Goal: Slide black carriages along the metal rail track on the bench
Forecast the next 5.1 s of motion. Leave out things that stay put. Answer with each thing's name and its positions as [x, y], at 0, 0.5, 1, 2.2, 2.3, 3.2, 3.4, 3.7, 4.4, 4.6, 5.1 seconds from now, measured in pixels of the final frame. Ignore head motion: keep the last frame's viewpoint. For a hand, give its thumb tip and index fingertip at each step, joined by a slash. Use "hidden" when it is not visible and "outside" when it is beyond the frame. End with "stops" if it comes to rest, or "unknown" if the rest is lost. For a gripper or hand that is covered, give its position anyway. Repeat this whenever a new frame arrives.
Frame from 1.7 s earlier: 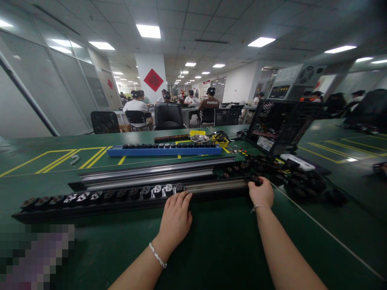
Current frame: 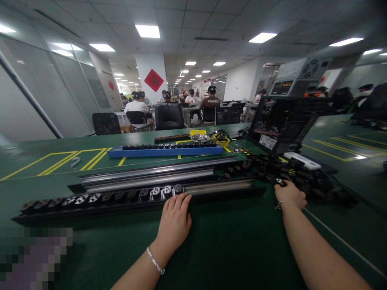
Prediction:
black socket-style carriage: [178, 189] [178, 189] [178, 190] [184, 189] [185, 189] [191, 189] [192, 189] [194, 188] [196, 189] [198, 188] [200, 188]
right hand: [275, 185]/[281, 183] [272, 178]/[277, 176] [251, 179]/[248, 183] [229, 187]/[226, 185] [229, 187]/[226, 185] [204, 203]/[195, 195] [203, 203]/[195, 194] [205, 202]/[197, 195] [208, 202]/[199, 194] [211, 201]/[201, 194] [213, 201]/[203, 194]

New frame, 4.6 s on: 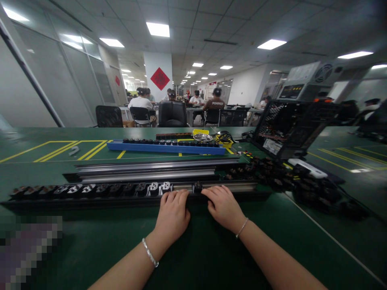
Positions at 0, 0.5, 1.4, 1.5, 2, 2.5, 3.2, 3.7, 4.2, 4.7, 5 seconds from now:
black socket-style carriage: [198, 187] [200, 187] [205, 187] [206, 187] [210, 187] [213, 187] [217, 187] [223, 187] [223, 186] stops
right hand: [211, 202]/[201, 193] [213, 202]/[203, 193] [217, 199]/[208, 193] [218, 199]/[209, 193] [222, 199]/[213, 193] [226, 199]/[217, 193] [230, 198]/[221, 193] [217, 188]/[222, 182] [219, 187]/[221, 182] stops

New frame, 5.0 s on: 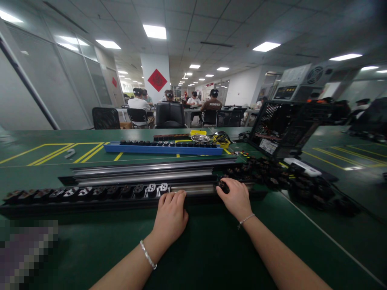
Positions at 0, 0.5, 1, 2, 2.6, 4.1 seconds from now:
black socket-style carriage: [223, 186] [226, 186] [231, 186] [239, 185] [242, 184] [252, 183]
right hand: [220, 187]/[220, 182] [222, 187]/[223, 182] [228, 186]/[229, 182] [236, 185]/[236, 181] [239, 185]/[239, 182] [248, 184]/[248, 181]

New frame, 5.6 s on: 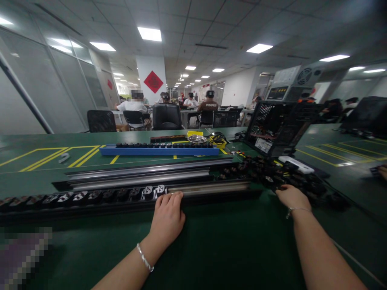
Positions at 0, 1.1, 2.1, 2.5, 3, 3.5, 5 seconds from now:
black socket-style carriage: [160, 190] [161, 190] [164, 189] [167, 189] [170, 190] [177, 189] [185, 190]
left hand: [179, 209]/[184, 195] [180, 206]/[178, 189] [179, 207]/[179, 194] [174, 209]/[174, 190] [175, 209]/[175, 191] [180, 209]/[182, 192] [179, 209]/[179, 193]
right hand: [275, 191]/[279, 188] [273, 181]/[274, 182] [228, 188]/[226, 183] [221, 190]/[219, 184] [220, 190]/[217, 185] [221, 190]/[217, 184] [183, 191]/[185, 184]

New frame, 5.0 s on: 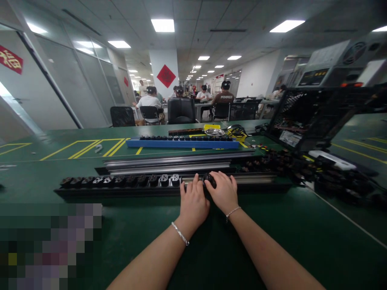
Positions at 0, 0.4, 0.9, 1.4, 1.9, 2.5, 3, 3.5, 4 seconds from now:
black socket-style carriage: [210, 180] [210, 179] [212, 180] [213, 180] [213, 179] [221, 179] [229, 179] stops
right hand: [208, 181]/[209, 175] [207, 181]/[209, 174] [209, 180]/[210, 174] [209, 180]/[211, 174] [210, 181]/[213, 174] [219, 180]/[220, 174] [227, 179]/[228, 174] [229, 179]/[230, 174] [228, 179]/[231, 175]

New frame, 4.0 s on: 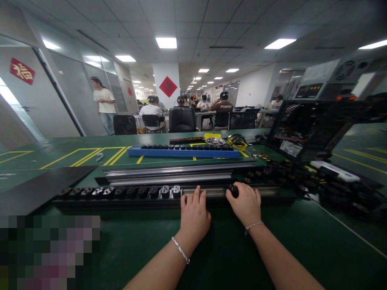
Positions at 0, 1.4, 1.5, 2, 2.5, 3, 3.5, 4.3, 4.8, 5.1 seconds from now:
black socket-style carriage: [233, 191] [237, 189] [236, 189] [237, 189] [241, 188] [245, 188] [249, 188] [253, 188] [257, 188] [259, 188]
right hand: [230, 190]/[232, 186] [233, 190]/[236, 188] [233, 190]/[236, 188] [235, 190]/[237, 186] [238, 190]/[240, 187] [242, 189]/[244, 190] [246, 189]/[248, 192] [250, 189]/[252, 189] [253, 189]/[255, 190] [254, 189]/[257, 190]

